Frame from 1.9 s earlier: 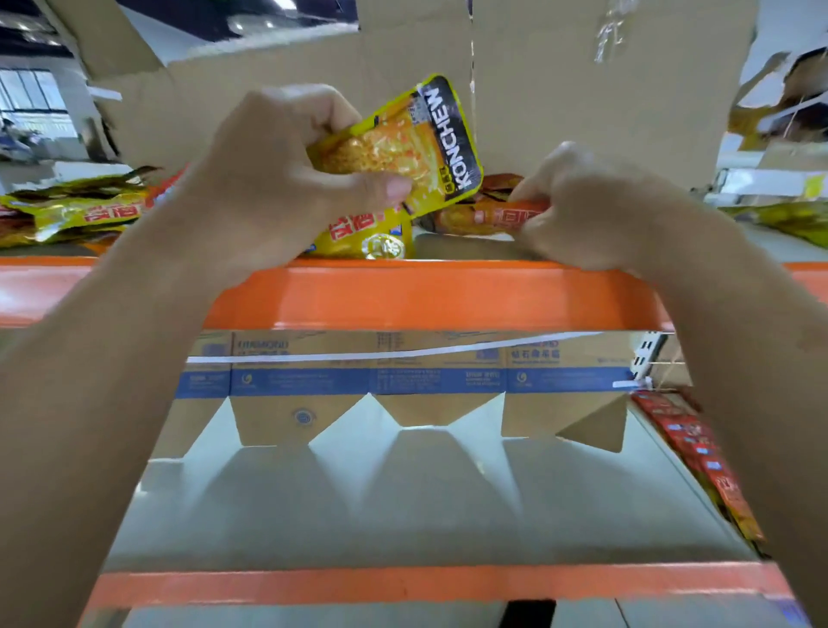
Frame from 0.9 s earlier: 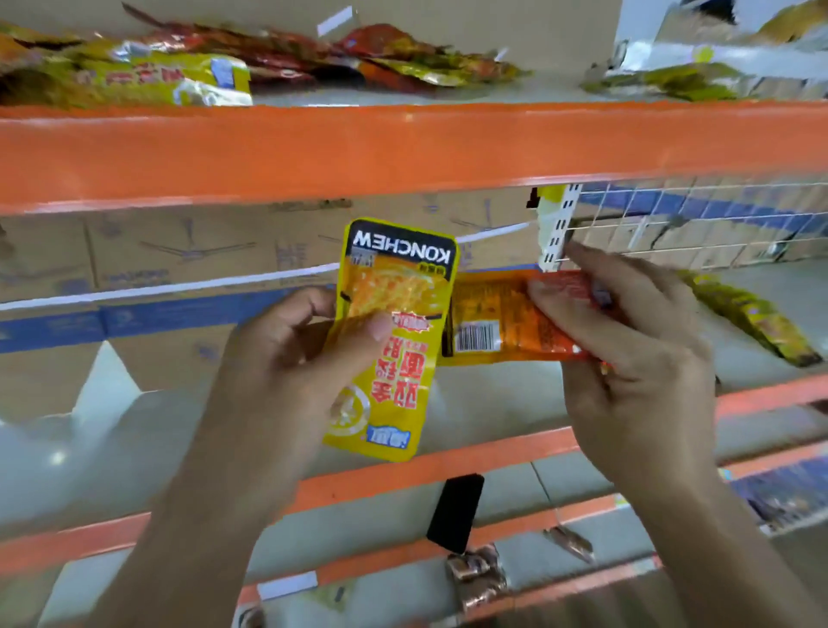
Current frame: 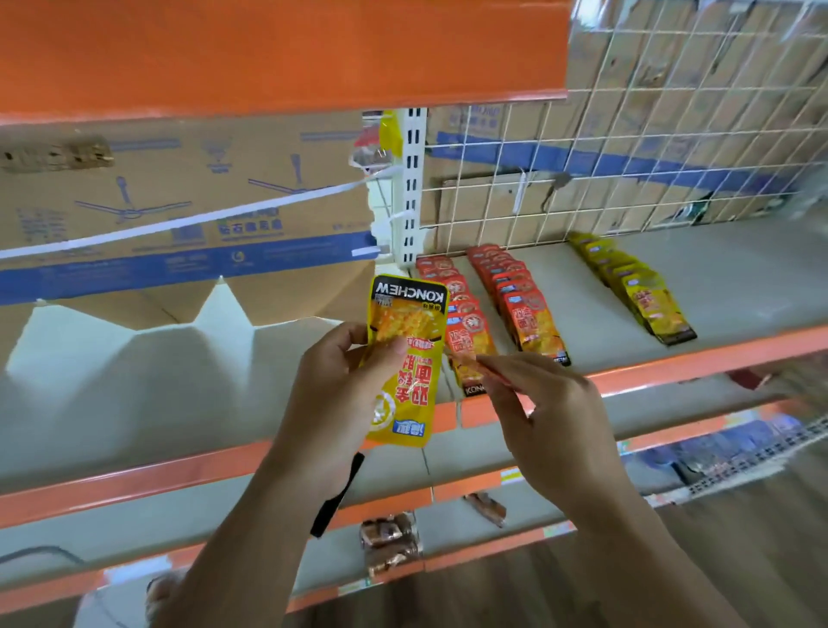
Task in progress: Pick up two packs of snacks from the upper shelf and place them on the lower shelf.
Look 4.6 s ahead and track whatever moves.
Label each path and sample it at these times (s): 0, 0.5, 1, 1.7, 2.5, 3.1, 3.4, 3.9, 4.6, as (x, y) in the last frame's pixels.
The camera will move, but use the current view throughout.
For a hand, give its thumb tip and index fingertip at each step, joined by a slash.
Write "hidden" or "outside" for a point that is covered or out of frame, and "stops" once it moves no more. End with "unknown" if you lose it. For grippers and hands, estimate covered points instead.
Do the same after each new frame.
yellow Konchew snack pack: (404, 360) (420, 324) (475, 306) (526, 318) (516, 340) (501, 336) (495, 338) (491, 336) (599, 317)
red Konchew snack pack: (498, 374) (506, 321) (540, 303) (572, 323) (556, 320) (546, 338) stops
left hand: (407, 342)/(405, 346) (419, 309)/(417, 312) (471, 294)/(469, 297) (516, 309)/(518, 313) (508, 332)/(505, 335) (492, 326)/(491, 332) (486, 327)/(486, 334) (478, 325)/(483, 331) (595, 305)/(592, 317)
right hand: (489, 373)/(472, 356) (516, 337)/(515, 327) (547, 319)/(553, 300) (575, 315)/(569, 291) (555, 300)/(554, 294) (542, 313)/(541, 296) (539, 317)/(539, 295) (546, 312)/(542, 297) (595, 302)/(602, 293)

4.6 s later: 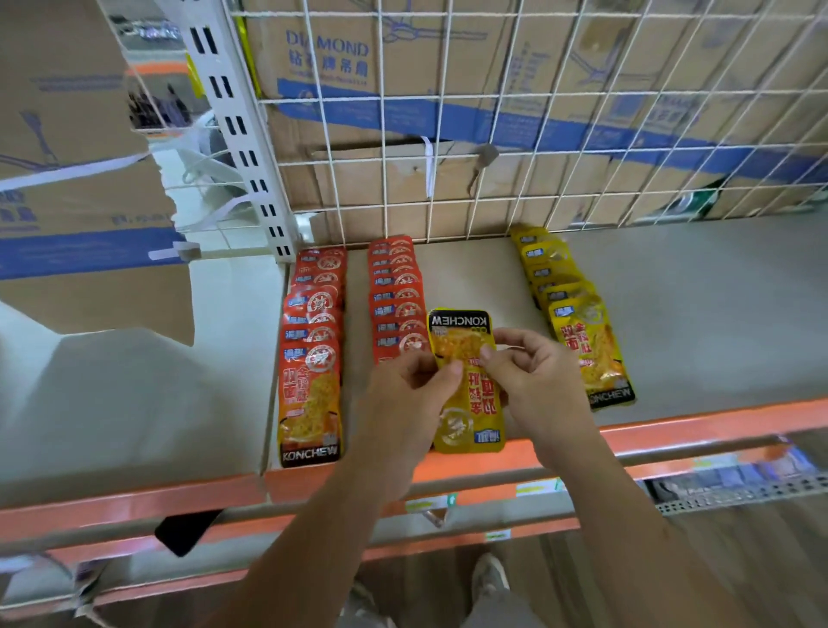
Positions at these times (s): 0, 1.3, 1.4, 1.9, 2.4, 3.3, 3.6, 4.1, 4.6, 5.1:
yellow Konchew snack pack: (464, 381) (602, 351) (597, 355) (596, 358) (595, 366) (592, 366) (592, 358) (592, 358) (592, 358) hidden
left hand: (465, 360)/(462, 375) (579, 360)/(576, 344) (561, 350)/(557, 337) (584, 343)/(571, 304) (579, 349)/(587, 336) (577, 350)/(585, 336) (561, 334)/(533, 308) (387, 390)/(354, 345) outside unknown
right hand: (478, 350)/(483, 341) (634, 329)/(646, 302) (633, 350)/(628, 315) (604, 355)/(616, 353) (603, 364)/(621, 340) (600, 364)/(597, 336) (612, 342)/(615, 309) (443, 352)/(440, 282) unknown

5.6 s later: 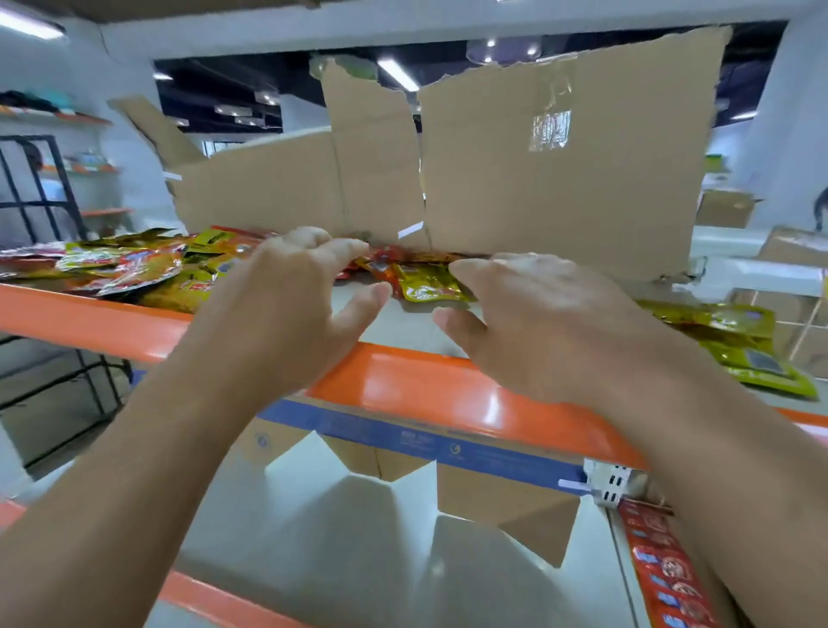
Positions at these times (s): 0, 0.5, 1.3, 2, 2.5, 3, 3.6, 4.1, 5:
yellow Konchew snack pack: (427, 284) (447, 290) (436, 300) (407, 270) (372, 333) (326, 417) (452, 609) outside outside
yellow Konchew snack pack: hidden hidden (532, 306) (484, 292) (394, 254) (396, 451) outside outside outside
left hand: (394, 278)/(368, 236) (462, 301)/(466, 275) (467, 323)/(448, 317) (390, 254)/(400, 261) unknown
right hand: (432, 301)/(464, 312) (541, 306)/(558, 304) (521, 313)/(520, 320) (493, 293)/(496, 311) (415, 266)/(415, 277) (413, 461)/(398, 477) (530, 625)/outside outside outside

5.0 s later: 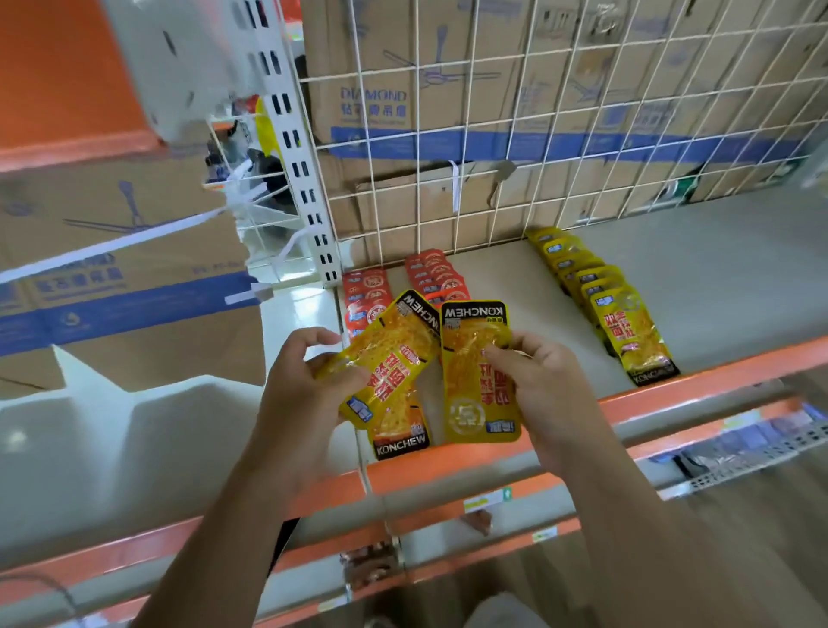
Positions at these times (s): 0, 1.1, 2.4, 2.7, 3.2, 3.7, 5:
yellow Konchew snack pack: (382, 360) (558, 343) (590, 330) (592, 339) (589, 343) (567, 343) (494, 265)
yellow Konchew snack pack: (479, 370) (623, 312) (659, 324) (665, 318) (677, 307) (634, 305) (504, 260)
left hand: (377, 372)/(350, 339) (540, 350)/(528, 325) (585, 318)/(551, 306) (571, 319)/(568, 310) (573, 323)/(564, 317) (544, 325)/(547, 313) (478, 251)/(484, 253)
right hand: (484, 349)/(473, 349) (601, 311)/(601, 291) (636, 341)/(624, 315) (640, 330)/(640, 317) (650, 314)/(661, 302) (609, 314)/(618, 300) (513, 261)/(505, 261)

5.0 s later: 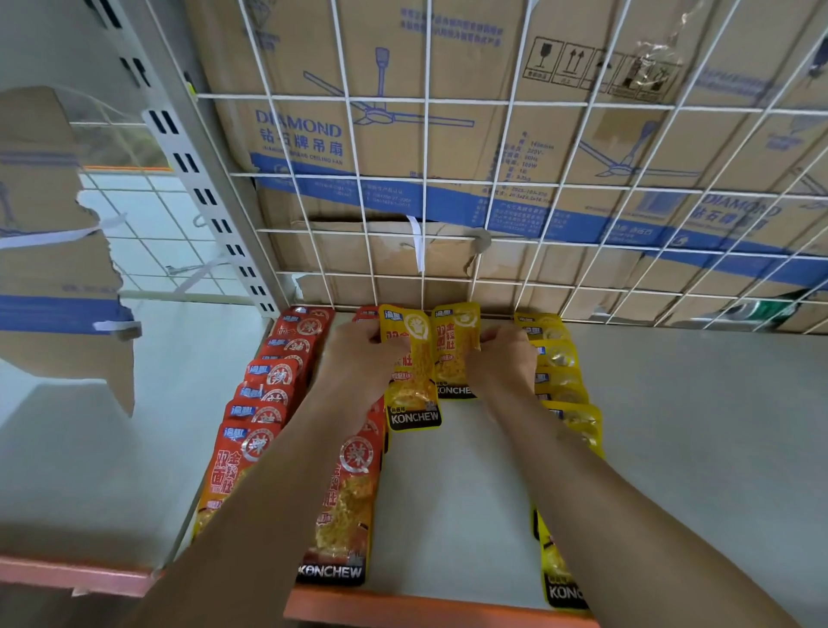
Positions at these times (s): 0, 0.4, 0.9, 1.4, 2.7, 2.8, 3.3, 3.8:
yellow Konchew snack pack: (410, 368) (414, 368) (443, 373) (459, 370) (459, 371) (460, 372) (456, 379) (456, 379)
yellow Konchew snack pack: (455, 350) (455, 351) (462, 323) (462, 323) (462, 323) (462, 323) (462, 323) hidden
left hand: (409, 338)/(416, 342) (413, 338)/(426, 338) (436, 341)/(444, 333) (429, 347)/(448, 340) (444, 349)/(438, 340) (443, 349)/(439, 345) (407, 354)/(404, 311) (139, 489)/(154, 444)
right hand: (479, 349)/(472, 343) (487, 346)/(485, 331) (469, 357)/(460, 368) (477, 357)/(473, 352) (486, 355)/(475, 352) (489, 354)/(482, 344) (485, 374)/(488, 329) (217, 459)/(259, 369)

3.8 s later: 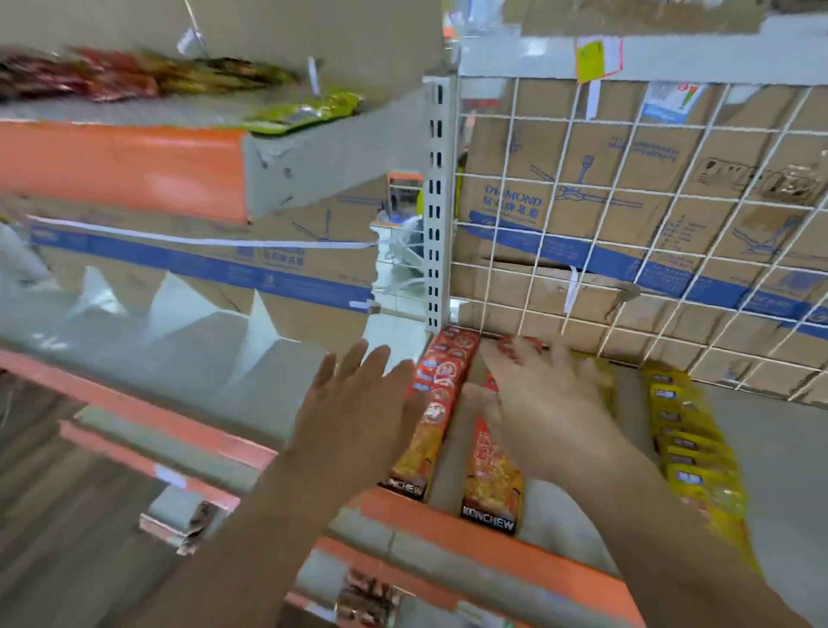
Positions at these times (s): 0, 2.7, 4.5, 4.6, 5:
yellow Konchew snack pack: hidden outside hidden outside (18, 357)
red Konchew snack pack: hidden (3, 90) outside outside (49, 365)
left hand: (423, 384)/(407, 373) outside unknown
right hand: (467, 378)/(484, 337) (3, 104)/(27, 96) outside outside (63, 375)/(27, 360)

